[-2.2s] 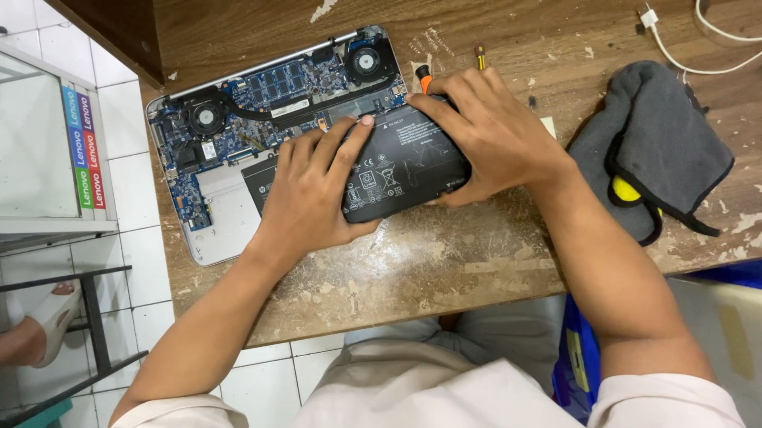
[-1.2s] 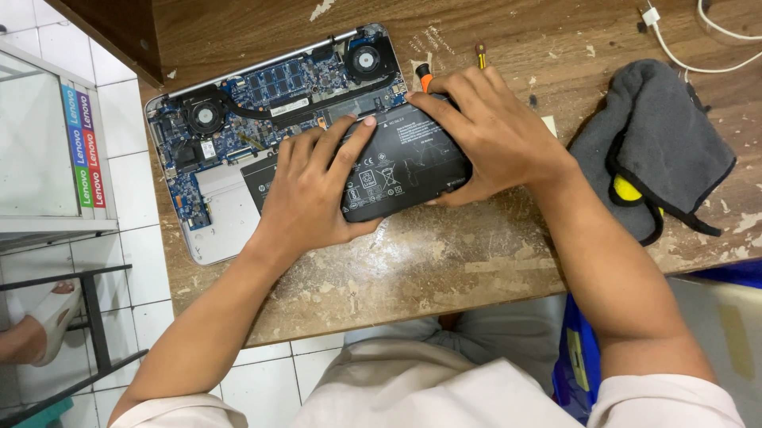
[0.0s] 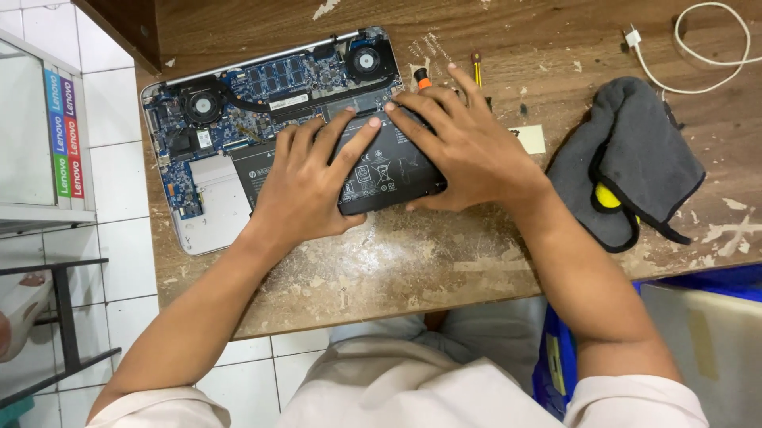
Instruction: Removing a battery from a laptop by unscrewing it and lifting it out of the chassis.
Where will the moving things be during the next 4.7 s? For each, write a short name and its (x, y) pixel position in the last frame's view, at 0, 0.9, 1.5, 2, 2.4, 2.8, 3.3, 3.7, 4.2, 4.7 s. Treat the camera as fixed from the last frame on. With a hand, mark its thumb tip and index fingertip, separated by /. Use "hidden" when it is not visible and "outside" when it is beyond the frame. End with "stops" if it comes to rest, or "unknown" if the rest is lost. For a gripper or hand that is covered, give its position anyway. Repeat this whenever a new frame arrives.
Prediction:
black laptop battery: (339, 166) (384, 128) (423, 90) (461, 67) (497, 45) (523, 30) (534, 27) (551, 54) stops
orange and black screwdriver: (424, 84) (424, 84) (424, 84) (424, 84) (424, 84) (424, 84) (424, 84) (424, 84) (429, 103) (439, 89)
left hand: (372, 219)/(370, 122) (400, 224)/(392, 230) (377, 187)/(350, 195) (381, 194)/(347, 183) (381, 194)/(346, 150) (373, 204)/(350, 162) (372, 200)/(353, 171) (375, 204)/(356, 178) (384, 202)/(366, 190) (364, 166)/(352, 143)
right hand: (405, 210)/(389, 109) (451, 175)/(442, 72) (481, 151)/(483, 47) (514, 125)/(520, 38) (530, 106)/(547, 27) (535, 99)/(572, 27) (528, 103)/(584, 28) (491, 89)/(510, 50) (437, 127)/(437, 105) (451, 121)/(441, 90)

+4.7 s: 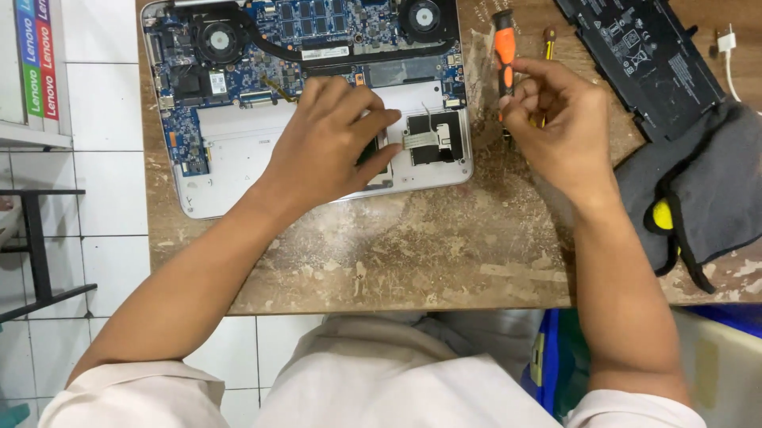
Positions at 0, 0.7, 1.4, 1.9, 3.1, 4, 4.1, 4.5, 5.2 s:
orange and black screwdriver: (506, 71) (516, 106) (489, 110) (493, 103) (508, 106) (479, 132) (479, 133) (483, 121) (482, 114)
left hand: (401, 148)/(393, 120) (423, 175)/(393, 151) (412, 162)/(404, 145) (413, 165)/(407, 143) (420, 185)/(425, 150) stops
right hand: (506, 110)/(504, 72) (486, 118)/(553, 59) (467, 132)/(522, 69) (468, 125)/(525, 62) (500, 120)/(517, 44) (445, 156)/(454, 123) (447, 158)/(455, 116) (443, 139)/(458, 117) (441, 137)/(461, 120)

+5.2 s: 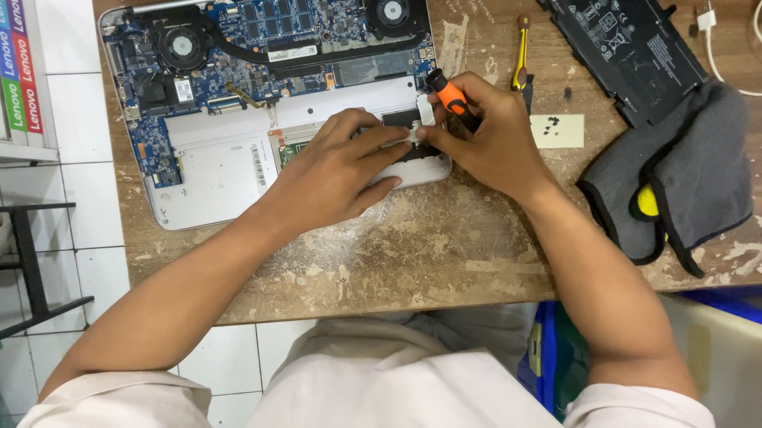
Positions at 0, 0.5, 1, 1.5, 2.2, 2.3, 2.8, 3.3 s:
orange and black screwdriver: (458, 106) (460, 105) (454, 112) (481, 96) (489, 109) (481, 115) (458, 134) (460, 123)
opened silver laptop: (276, 100) (276, 100) (276, 100) (276, 100) (319, 34) (327, 19) hidden hidden
left hand: (399, 180)/(407, 145) (399, 181)/(406, 144) (398, 181)/(404, 141) (401, 199)/(406, 141) (422, 126)/(439, 70) (431, 109)/(444, 54) unknown
right hand: (418, 132)/(437, 114) (425, 123)/(449, 115) (424, 122)/(453, 121) (473, 101)/(483, 74) (483, 115)/(497, 74) (477, 119)/(482, 76) (455, 142)/(455, 111) (448, 127)/(470, 107)

